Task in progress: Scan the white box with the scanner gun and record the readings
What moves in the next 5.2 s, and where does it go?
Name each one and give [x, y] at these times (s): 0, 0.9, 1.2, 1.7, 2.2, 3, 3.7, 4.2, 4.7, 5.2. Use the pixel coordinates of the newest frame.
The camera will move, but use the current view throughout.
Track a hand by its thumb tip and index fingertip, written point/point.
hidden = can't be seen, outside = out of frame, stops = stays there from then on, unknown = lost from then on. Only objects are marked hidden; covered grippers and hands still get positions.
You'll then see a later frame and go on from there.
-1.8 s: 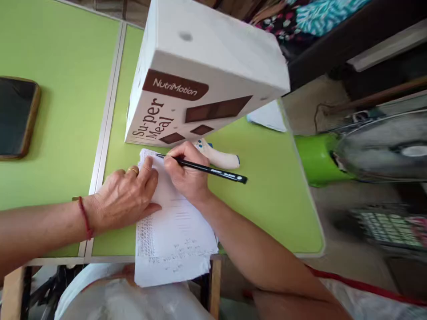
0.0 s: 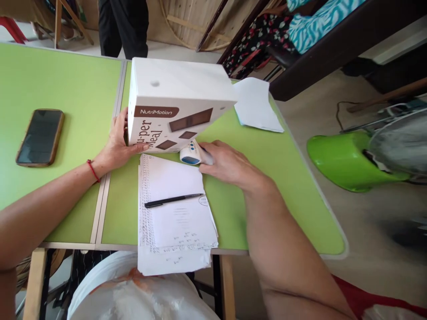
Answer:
white NutriMotion Super Meal box: [175, 110] [166, 125] [167, 126] [168, 126] [170, 124] [168, 106] [176, 108] stops
white and blue scanner gun: [197, 154] [212, 157] [205, 158] [208, 159] [209, 161] [200, 159] [204, 158] stops
black pen: [173, 199] [173, 199] [173, 199] [173, 199] [173, 199] [173, 199] [198, 179] [200, 172] [198, 177] [195, 178]
left hand: [150, 149]/[138, 116] [148, 153]/[135, 132] [148, 156]/[134, 132] [149, 158]/[136, 136] [149, 158]/[136, 132] [143, 140]/[132, 118] [162, 189]/[161, 165] [152, 194]/[150, 175] [151, 193]/[152, 171] [151, 191]/[152, 172]
right hand: [201, 166]/[193, 152] [188, 182]/[185, 173] [181, 180]/[180, 171] [185, 182]/[184, 186] [182, 186]/[183, 187] [199, 172]/[196, 155] [218, 179]/[216, 185] [162, 162]/[162, 161] [157, 161]/[162, 166] [155, 162]/[161, 167]

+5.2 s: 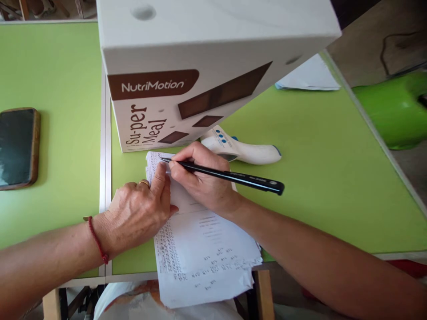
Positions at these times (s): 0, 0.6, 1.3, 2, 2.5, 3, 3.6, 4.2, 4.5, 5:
white NutriMotion Super Meal box: [198, 74] [198, 74] [198, 74] [198, 74] [198, 74] [198, 74] [198, 74] [167, 83] [155, 78] [158, 154]
white and blue scanner gun: [239, 148] [239, 148] [239, 148] [239, 148] [239, 148] [239, 148] [239, 148] [239, 148] [227, 143] hidden
black pen: [222, 174] [225, 174] [225, 173] [229, 171] [230, 171] [228, 171] [246, 195] [183, 184] stops
left hand: [165, 199]/[163, 173] [163, 200]/[163, 174] [162, 200]/[163, 175] [163, 200]/[162, 177] [163, 200]/[162, 176] [163, 200]/[162, 178] [167, 201]/[159, 184] [150, 141]/[120, 85] [153, 134]/[121, 93] [162, 247]/[142, 174]
right hand: [167, 163]/[176, 168] [170, 161]/[177, 167] [174, 159]/[181, 167] [178, 159]/[183, 168] [179, 159]/[186, 168] [177, 159]/[185, 168] [197, 161]/[196, 171] [228, 171]/[219, 171] [232, 158]/[223, 148] unknown

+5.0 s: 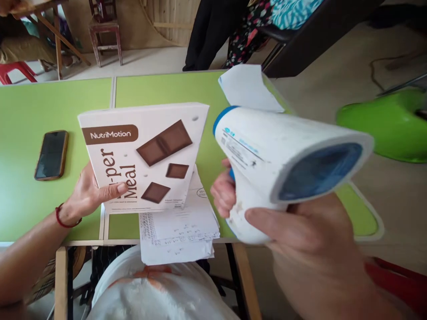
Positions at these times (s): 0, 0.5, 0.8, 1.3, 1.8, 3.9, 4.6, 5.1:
white NutriMotion Super Meal box: [145, 157] [142, 149] [144, 151] [146, 158] [147, 158] [158, 64] stops
white and blue scanner gun: [277, 169] hidden hidden hidden hidden [203, 114] stops
left hand: [131, 187]/[128, 162] [115, 188]/[112, 160] [115, 195]/[110, 168] [120, 208]/[109, 175] [121, 210]/[109, 173] unknown

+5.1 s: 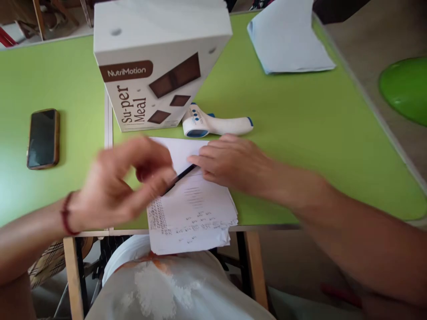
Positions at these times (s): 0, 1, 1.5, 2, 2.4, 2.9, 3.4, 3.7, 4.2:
black pen: [181, 175] [225, 150] [214, 151] [214, 149] [212, 148] [211, 147] stops
left hand: [182, 187]/[177, 173] [160, 185]/[154, 163] stops
right hand: [205, 157]/[203, 167] [162, 141]/[168, 147] [157, 143]/[162, 150] [156, 143]/[164, 150] [158, 143]/[165, 151] [160, 143]/[166, 149] [162, 142]/[167, 149] stops

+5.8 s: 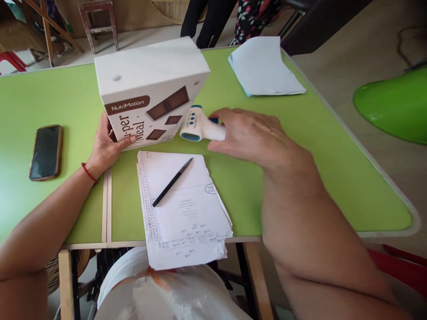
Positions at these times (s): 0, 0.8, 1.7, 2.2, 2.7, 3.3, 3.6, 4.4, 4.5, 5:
white NutriMotion Super Meal box: [151, 96] [173, 211] [165, 212] [166, 211] [143, 84] [163, 87] [166, 88] [166, 99] stops
white and blue scanner gun: [202, 127] [241, 287] [215, 293] [223, 298] [204, 144] [203, 138] [207, 142] stops
black pen: [173, 181] [173, 181] [173, 181] [173, 181] [173, 181] [173, 181] [174, 186] [192, 163] [188, 165] [186, 165]
left hand: [138, 138]/[123, 116] [151, 244]/[134, 203] [145, 248]/[133, 203] [142, 252]/[130, 203] [129, 131]/[117, 100] [144, 130]/[136, 113] [152, 152]/[137, 119] [150, 159]/[140, 116] [152, 161]/[141, 113] [151, 161]/[137, 110]
right hand: [215, 143]/[210, 123] outside/[196, 283] outside/[179, 297] outside/[191, 309] [208, 155]/[195, 133] [203, 146]/[198, 131] [192, 169]/[183, 165] [156, 162]/[162, 162] [155, 162]/[163, 166] [156, 162]/[163, 168]

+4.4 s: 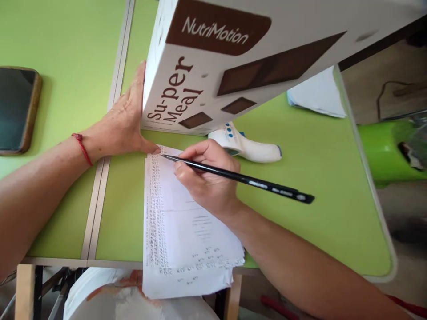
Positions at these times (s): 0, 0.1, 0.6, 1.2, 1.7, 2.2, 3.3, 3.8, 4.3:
black pen: [237, 178] [230, 179] [227, 179] [226, 179] [228, 179] [226, 179] [234, 178] [230, 178] [231, 177]
left hand: [162, 154]/[162, 86] [163, 157]/[162, 82] [162, 156]/[158, 76] [156, 149]/[150, 48] [157, 149]/[154, 51] [157, 148]/[161, 55] [157, 148]/[154, 42] stops
right hand: [172, 160]/[181, 163] [172, 160]/[181, 168] [172, 161]/[181, 171] [174, 161]/[182, 173] [175, 162]/[185, 172] [176, 161]/[186, 171] stops

